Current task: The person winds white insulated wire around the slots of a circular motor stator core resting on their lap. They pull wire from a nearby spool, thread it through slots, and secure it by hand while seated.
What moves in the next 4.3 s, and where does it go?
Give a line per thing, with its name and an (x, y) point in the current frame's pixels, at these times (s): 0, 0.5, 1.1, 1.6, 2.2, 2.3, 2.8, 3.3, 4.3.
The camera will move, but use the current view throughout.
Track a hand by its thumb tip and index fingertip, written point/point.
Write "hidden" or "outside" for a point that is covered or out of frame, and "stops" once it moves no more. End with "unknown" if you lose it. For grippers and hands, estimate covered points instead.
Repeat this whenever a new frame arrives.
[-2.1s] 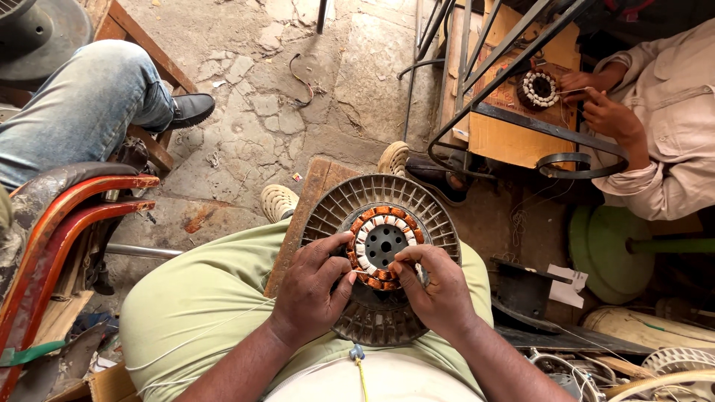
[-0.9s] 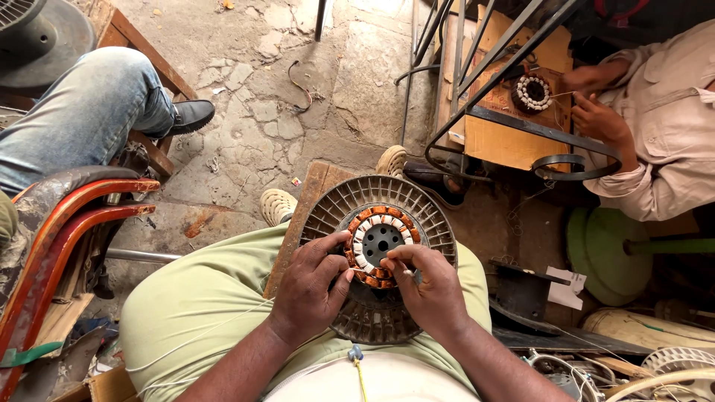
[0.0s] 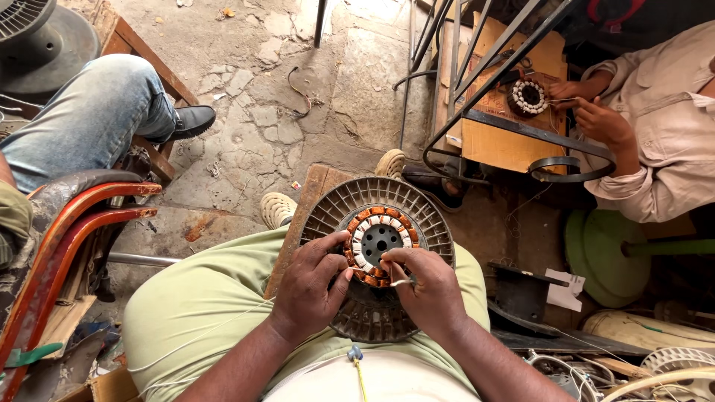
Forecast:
long white winding wire: (400, 283) (394, 299) (404, 284) (400, 280) (402, 283) (402, 286) (404, 286) (408, 280) (331, 285)
thin copper threading needle: (390, 275) (384, 290) (396, 274) (393, 269) (394, 271) (395, 273) (394, 275) (398, 268) (364, 295)
right hand: (388, 267)/(388, 257) (384, 275)/(385, 267) (391, 261)/(388, 254) (380, 259)/(383, 252) (378, 264)/(379, 256) (380, 265)/(378, 258) (379, 270)/(377, 263) (381, 271)/(379, 260) (402, 276)/(401, 265)

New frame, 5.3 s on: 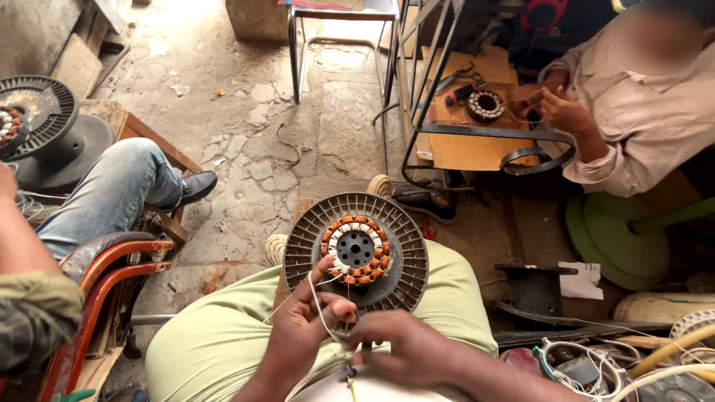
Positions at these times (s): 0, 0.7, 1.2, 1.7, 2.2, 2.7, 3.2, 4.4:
long white winding wire: (316, 296) (326, 300) (305, 285) (322, 288) (284, 343) (294, 357) (339, 335) (538, 258)
thin copper threading needle: (347, 295) (357, 302) (341, 310) hidden hidden hidden hidden hidden
left hand: (345, 308)/(332, 261) (334, 320)/(346, 279) (295, 316)/(313, 273) (288, 333)/(301, 295) outside outside outside (364, 281)/(369, 256)
right hand: (358, 361)/(351, 347) (363, 323)/(355, 311) (348, 324)/(343, 318) (397, 356)/(389, 352) (683, 326)/(674, 317) (462, 267)/(457, 255) (383, 306)/(382, 299) (701, 256)/(702, 263)

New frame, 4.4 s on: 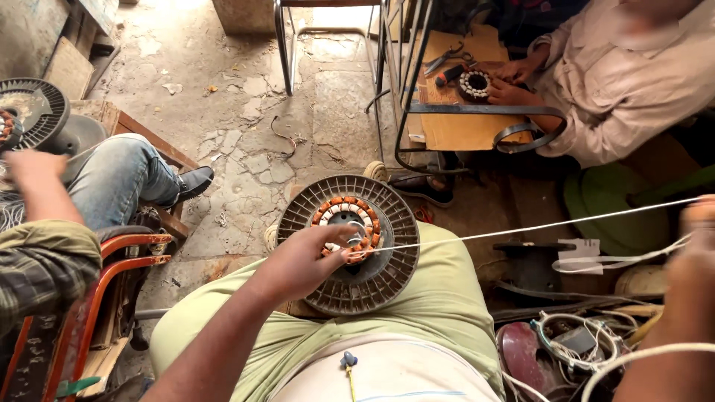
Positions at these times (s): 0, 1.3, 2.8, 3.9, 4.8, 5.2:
long white winding wire: (525, 230) (453, 258) (479, 257) (347, 299) (343, 291) (345, 287)
left hand: (349, 254)/(355, 231) (330, 275)/(324, 240) (351, 248)/(338, 233) (180, 357)/(168, 335) (308, 306)/(305, 297) (356, 322)/(355, 314)
right hand: (682, 219)/(683, 227) (543, 282)/(532, 277) (592, 247)/(577, 251) (472, 218)/(467, 217) (424, 321)/(418, 312) (372, 316)/(361, 297)

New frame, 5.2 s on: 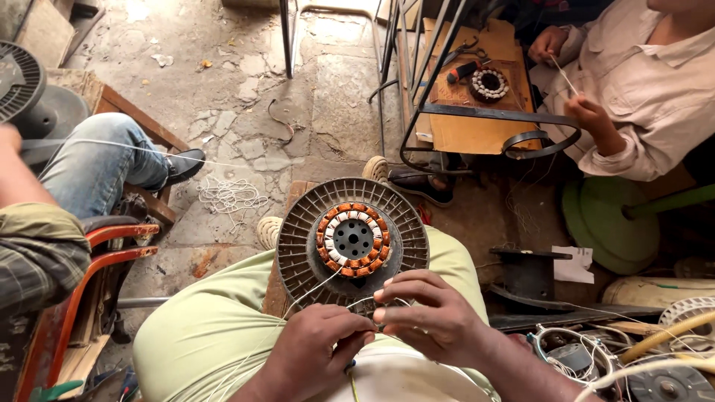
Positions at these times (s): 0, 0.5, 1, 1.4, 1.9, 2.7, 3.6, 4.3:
thin copper threading needle: hidden (380, 321) (408, 279) (385, 266) (382, 274) (385, 247) (375, 250) (378, 249)
left hand: (370, 338)/(368, 330) (374, 335)/(373, 328) (335, 288)/(318, 277) (344, 288)/(335, 286) (330, 275)/(325, 278) (323, 240)/(317, 239) stops
right hand: (388, 334)/(379, 316) (388, 332)/(394, 325) (395, 269)/(402, 265) (378, 258)/(384, 254) (373, 263)/(377, 257) (362, 248)/(370, 240) (364, 257)/(368, 248) (363, 253)/(366, 246)

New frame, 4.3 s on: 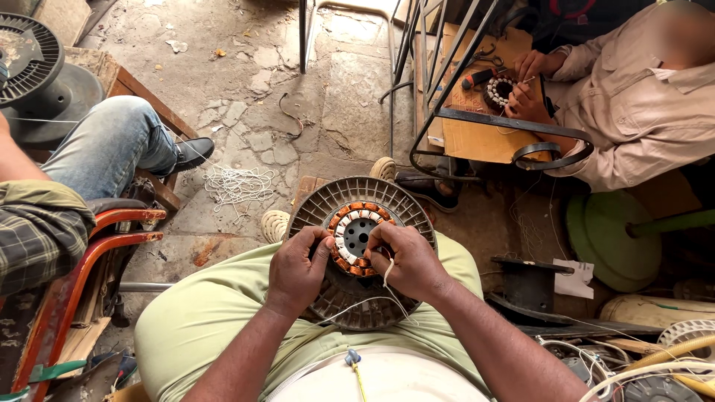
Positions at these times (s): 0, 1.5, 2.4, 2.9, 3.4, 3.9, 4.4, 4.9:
long white winding wire: (369, 299) (354, 305) (358, 304) (359, 303) (365, 300) (374, 300) (376, 298) (368, 296)
thin copper threading needle: (385, 252) (349, 290) (371, 276) (369, 273) (389, 280) (388, 267) (393, 313) (396, 321)
left hand: (332, 240)/(328, 241) (331, 239)/(326, 240) (332, 239)/(327, 240) (331, 240)/(326, 241) (332, 245)/(324, 235) (366, 267)/(368, 238) (365, 289)/(363, 283) (359, 291)/(357, 283)
right hand: (371, 256)/(374, 249) (364, 267)/(364, 264) (366, 258)/(367, 254) (368, 260)/(366, 254) (380, 270)/(382, 265) (385, 252)/(394, 249) (383, 294)/(393, 291) (385, 306)/(394, 303)

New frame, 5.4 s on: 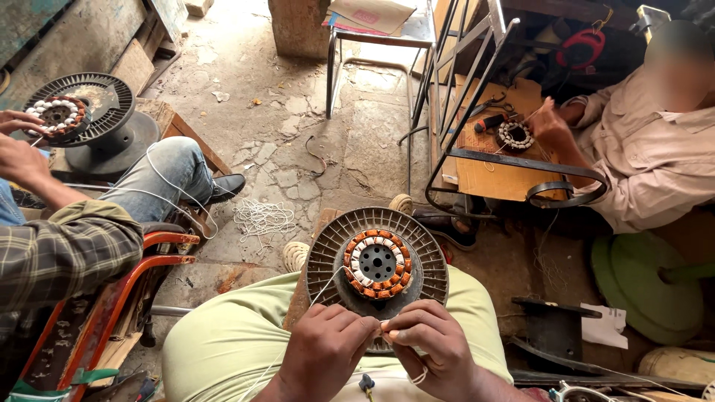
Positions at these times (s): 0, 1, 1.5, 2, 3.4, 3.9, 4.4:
thin copper threading needle: (400, 352) (411, 356) (398, 338) (394, 330) (404, 300) (394, 291) (395, 290)
left hand: (375, 334)/(371, 326) (372, 332)/(370, 347) (380, 332)/(382, 345) (382, 333)/(383, 346) (354, 309)/(343, 282) (335, 290)/(349, 271) (355, 311)/(353, 308)
right hand: (386, 341)/(394, 338) (399, 341)/(409, 337) (394, 338)/(399, 327) (397, 337)/(399, 330) (403, 295)/(409, 289) (394, 282)/(399, 276) (392, 281)/(398, 275)

